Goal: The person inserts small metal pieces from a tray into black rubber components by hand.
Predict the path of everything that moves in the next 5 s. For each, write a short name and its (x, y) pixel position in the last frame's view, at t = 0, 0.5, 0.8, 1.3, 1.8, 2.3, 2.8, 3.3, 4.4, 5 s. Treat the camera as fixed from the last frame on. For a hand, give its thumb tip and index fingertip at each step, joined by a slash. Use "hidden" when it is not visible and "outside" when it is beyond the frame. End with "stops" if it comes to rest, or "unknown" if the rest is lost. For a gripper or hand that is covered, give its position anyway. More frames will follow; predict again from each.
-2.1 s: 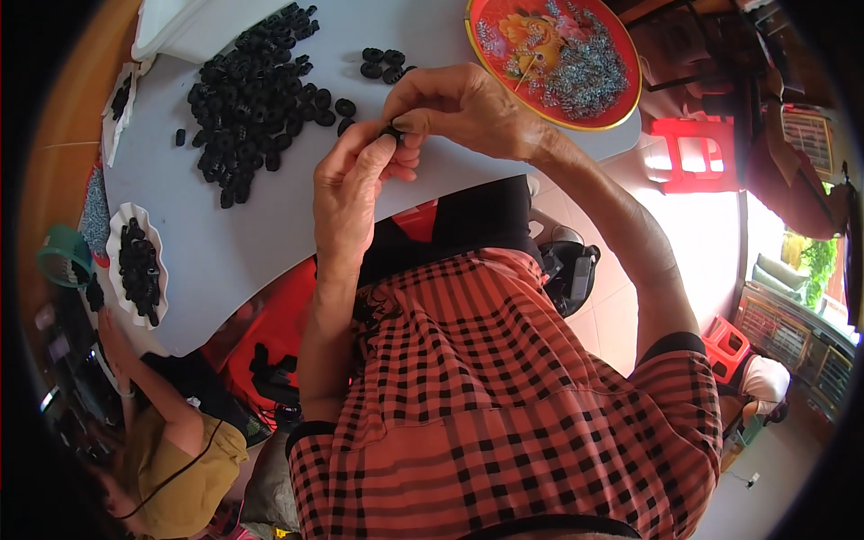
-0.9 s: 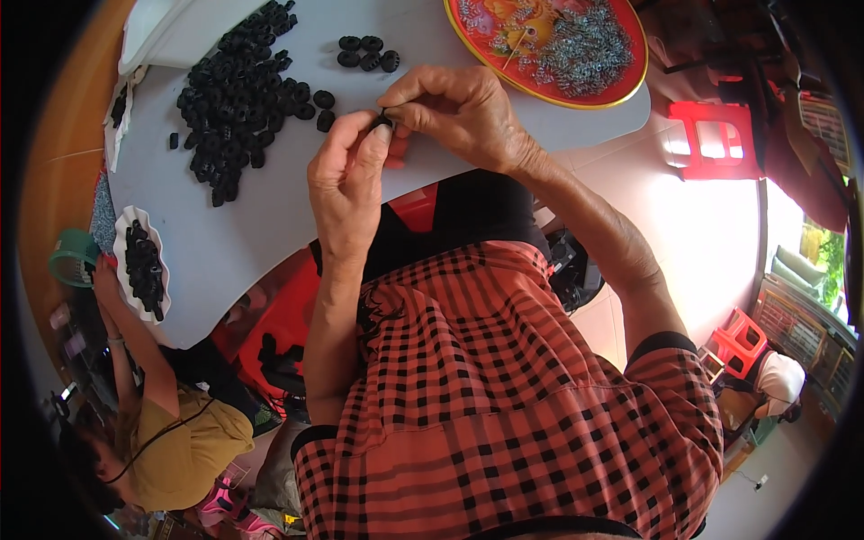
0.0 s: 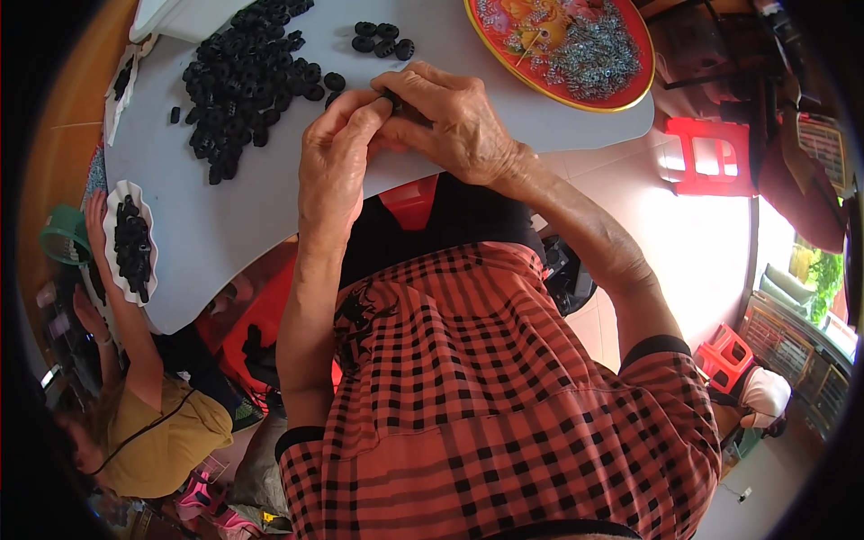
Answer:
black oval rubber component: (390, 100) (421, 15) hidden hidden hidden hidden hidden hidden hidden hidden
black oval rubber component: hidden hidden hidden hidden (345, 56) (353, 94) (432, 79) (445, 80) (370, 106) (356, 97)
small black insert: hidden hidden hidden hidden hidden hidden hidden hidden (303, 20) (356, 76)
left hand: (375, 103)/(396, 102) (345, 98)/(391, 116) (339, 108)/(376, 128) (342, 112)/(374, 126) (351, 113)/(378, 120) (343, 97)/(343, 90) (425, 79)/(438, 73) (437, 82)/(450, 75) (357, 112)/(371, 99) (347, 101)/(362, 88)
right hand: (384, 135)/(378, 85) (409, 41)/(407, 8) outside (385, 46)/(377, 31) (363, 57)/(346, 48) (370, 107)/(358, 94) outside outside (313, 14)/(303, 11) (365, 70)/(356, 65)

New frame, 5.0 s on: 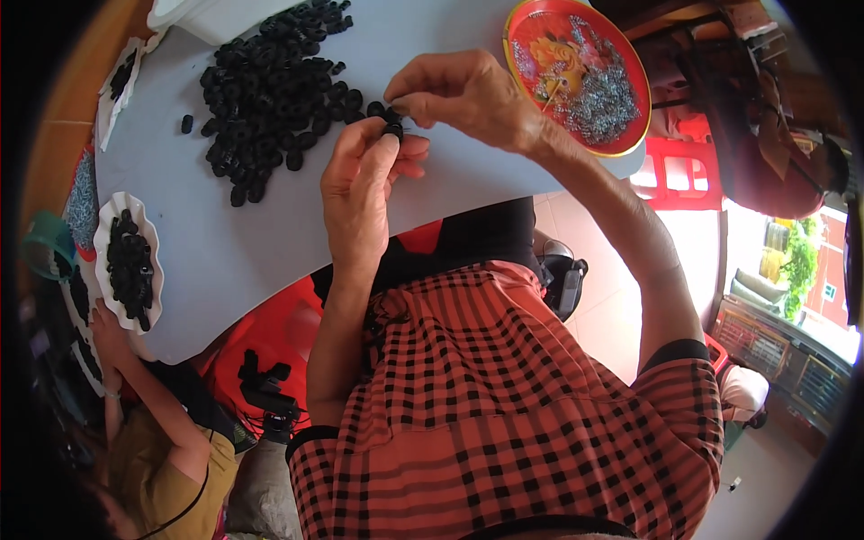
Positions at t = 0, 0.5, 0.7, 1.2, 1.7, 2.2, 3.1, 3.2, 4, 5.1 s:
black oval rubber component: (393, 132) (406, 135) (412, 135) (412, 134) (419, 133) (405, 133) (410, 161) (410, 161) (404, 152) (411, 136)
small black insert: (391, 111) (408, 120) (417, 121) (416, 124) (417, 123) (419, 120) (421, 115) (421, 116) (405, 141) (412, 127)
left hand: (386, 136)/(396, 123) (406, 138)/(408, 131) (415, 140)/(416, 126) (414, 136)/(417, 129) (418, 132)/(424, 125) (396, 134)/(413, 123) (413, 168)/(414, 151) (412, 168)/(413, 151) (398, 155)/(410, 140) (412, 134)/(421, 127)
right hand: (403, 106)/(390, 98) (425, 122)/(410, 114) (430, 122)/(413, 115) (430, 127)/(415, 117) (429, 124)/(417, 115) (424, 142)/(408, 109) (435, 121)/(423, 105) (433, 122)/(420, 107) (418, 144)/(399, 132) (429, 126)/(410, 119)

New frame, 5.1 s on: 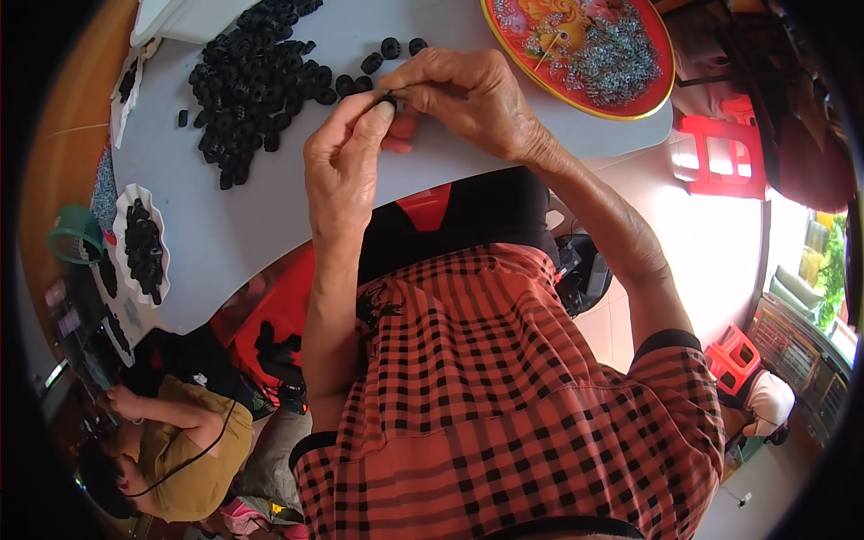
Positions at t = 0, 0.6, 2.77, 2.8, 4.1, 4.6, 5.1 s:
black oval rubber component: hidden hidden hidden hidden (379, 64) (461, 97) (450, 87)
left hand: (385, 101)/(399, 93) (386, 108)/(403, 96) (362, 102)/(398, 114) (360, 104)/(397, 116) (355, 64)/(378, 52) (453, 98)/(471, 90) (444, 89)/(460, 81)
right hand: (408, 91)/(386, 86) (405, 102)/(388, 90) outside outside (392, 78)/(378, 58) (551, 14)/(538, 5) (543, 9)/(545, 8)

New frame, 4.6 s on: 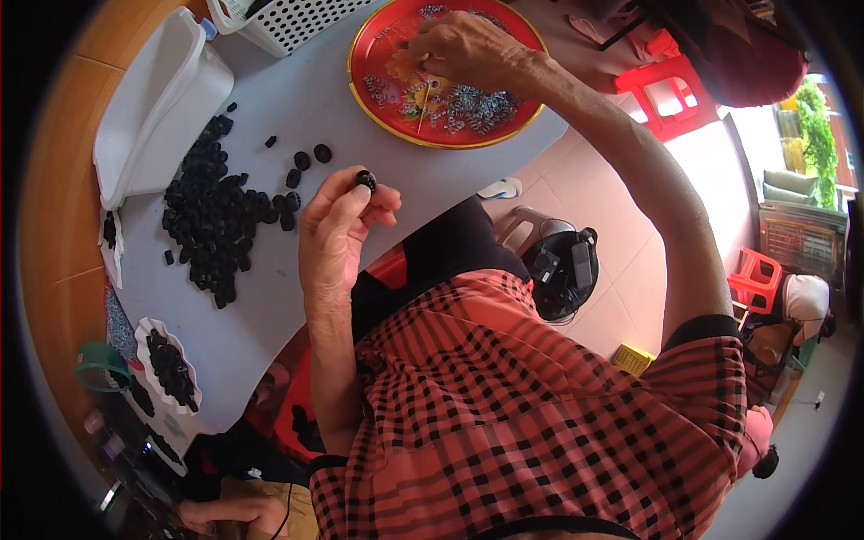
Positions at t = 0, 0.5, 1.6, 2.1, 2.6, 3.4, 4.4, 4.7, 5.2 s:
black oval rubber component: (365, 181) (353, 176) (303, 201) (288, 204) (298, 208) (297, 204) (299, 171) hidden hidden
small black insert: (271, 140) (271, 140) (274, 138) (278, 190) (294, 201) hidden hidden hidden hidden
left hand: (358, 186)/(371, 171) (349, 180)/(360, 166) (300, 209)/(310, 194) (285, 213)/(292, 195) (297, 213)/(306, 203) (291, 212)/(301, 196) (280, 208)/(304, 193) (271, 225)/(283, 206) (294, 232)/(304, 211)
right hand: (422, 61)/(409, 58) (413, 60)/(415, 57) (276, 126)/(264, 123) (283, 186)/(270, 182) (306, 198)/(291, 199) (315, 216)/(288, 188) (310, 198)/(288, 160) outside (237, 115)/(227, 119)

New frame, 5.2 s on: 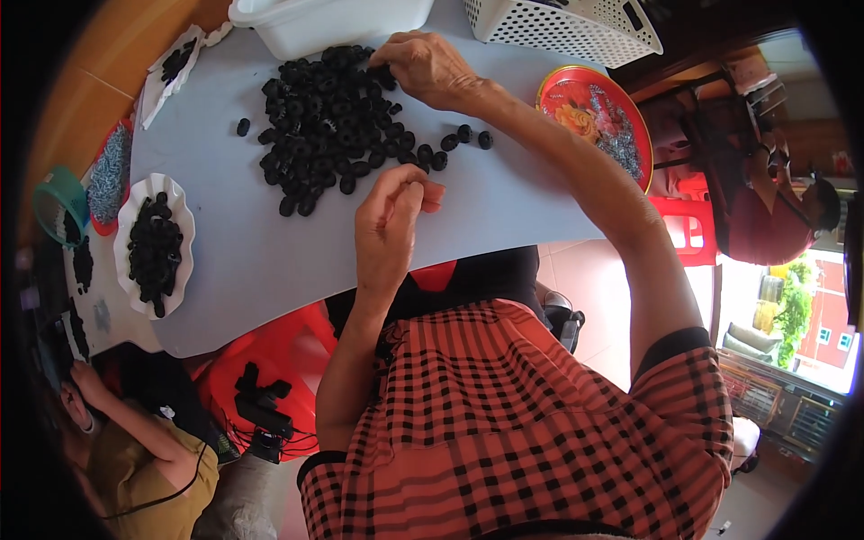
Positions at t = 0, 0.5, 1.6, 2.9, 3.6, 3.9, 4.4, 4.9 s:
black oval rubber component: hidden hidden hidden (457, 118) (476, 155) (461, 156) (453, 162) (432, 164)
small metal spring: hidden hidden hidden hidden hidden (481, 133) (457, 151) hidden
left hand: (413, 189)/(426, 176) (397, 186)/(412, 173) (418, 189)/(431, 183) (458, 124)/(452, 109) (476, 161)/(476, 147) (462, 165)/(463, 150) (452, 167)/(455, 157) (430, 173)/(430, 159)
right hand: (393, 56)/(380, 53) (397, 86)/(387, 77) (555, 92)/(554, 84) (477, 137)/(466, 123) (541, 101)/(539, 95) (489, 135)/(480, 119) (464, 154)/(459, 147) (443, 81)/(434, 70)

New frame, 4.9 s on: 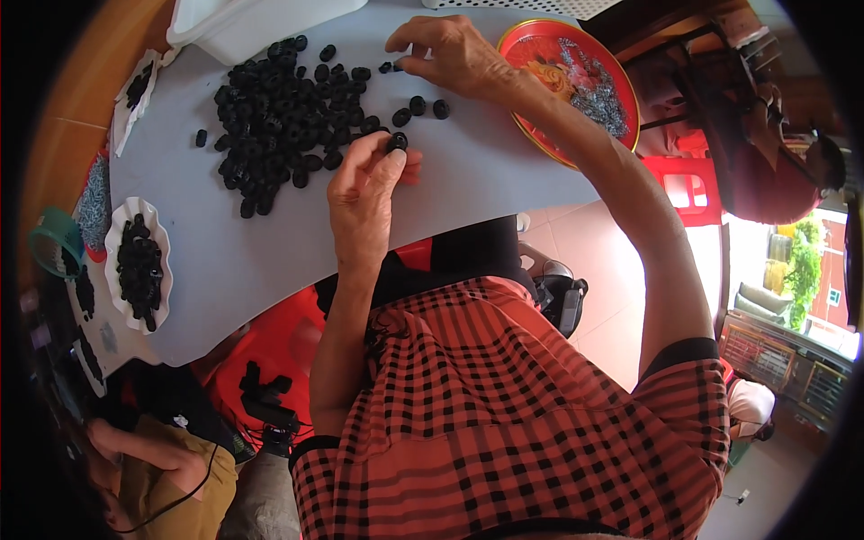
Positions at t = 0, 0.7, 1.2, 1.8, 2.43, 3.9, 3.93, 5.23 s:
black oval rubber component: (397, 142) (398, 141) (396, 141) (400, 148) (397, 141) (405, 137) (404, 138) (418, 138)
small black insert: (397, 65) (394, 125) (397, 123) (400, 139) (398, 132) hidden hidden hidden
left hand: (395, 151)/(396, 136) (393, 147)/(403, 134) (394, 145)/(404, 136) (401, 150)/(403, 142) (400, 143)/(402, 136) (401, 135)/(411, 128) (399, 134)/(410, 128) (393, 135)/(415, 132)
right hand: (404, 53)/(393, 43) (407, 125)/(395, 120) (414, 126)/(399, 113) (415, 143)/(400, 136) (415, 130)/(402, 124) (416, 127)/(401, 114) (415, 128)/(400, 114) (409, 160)/(410, 122)

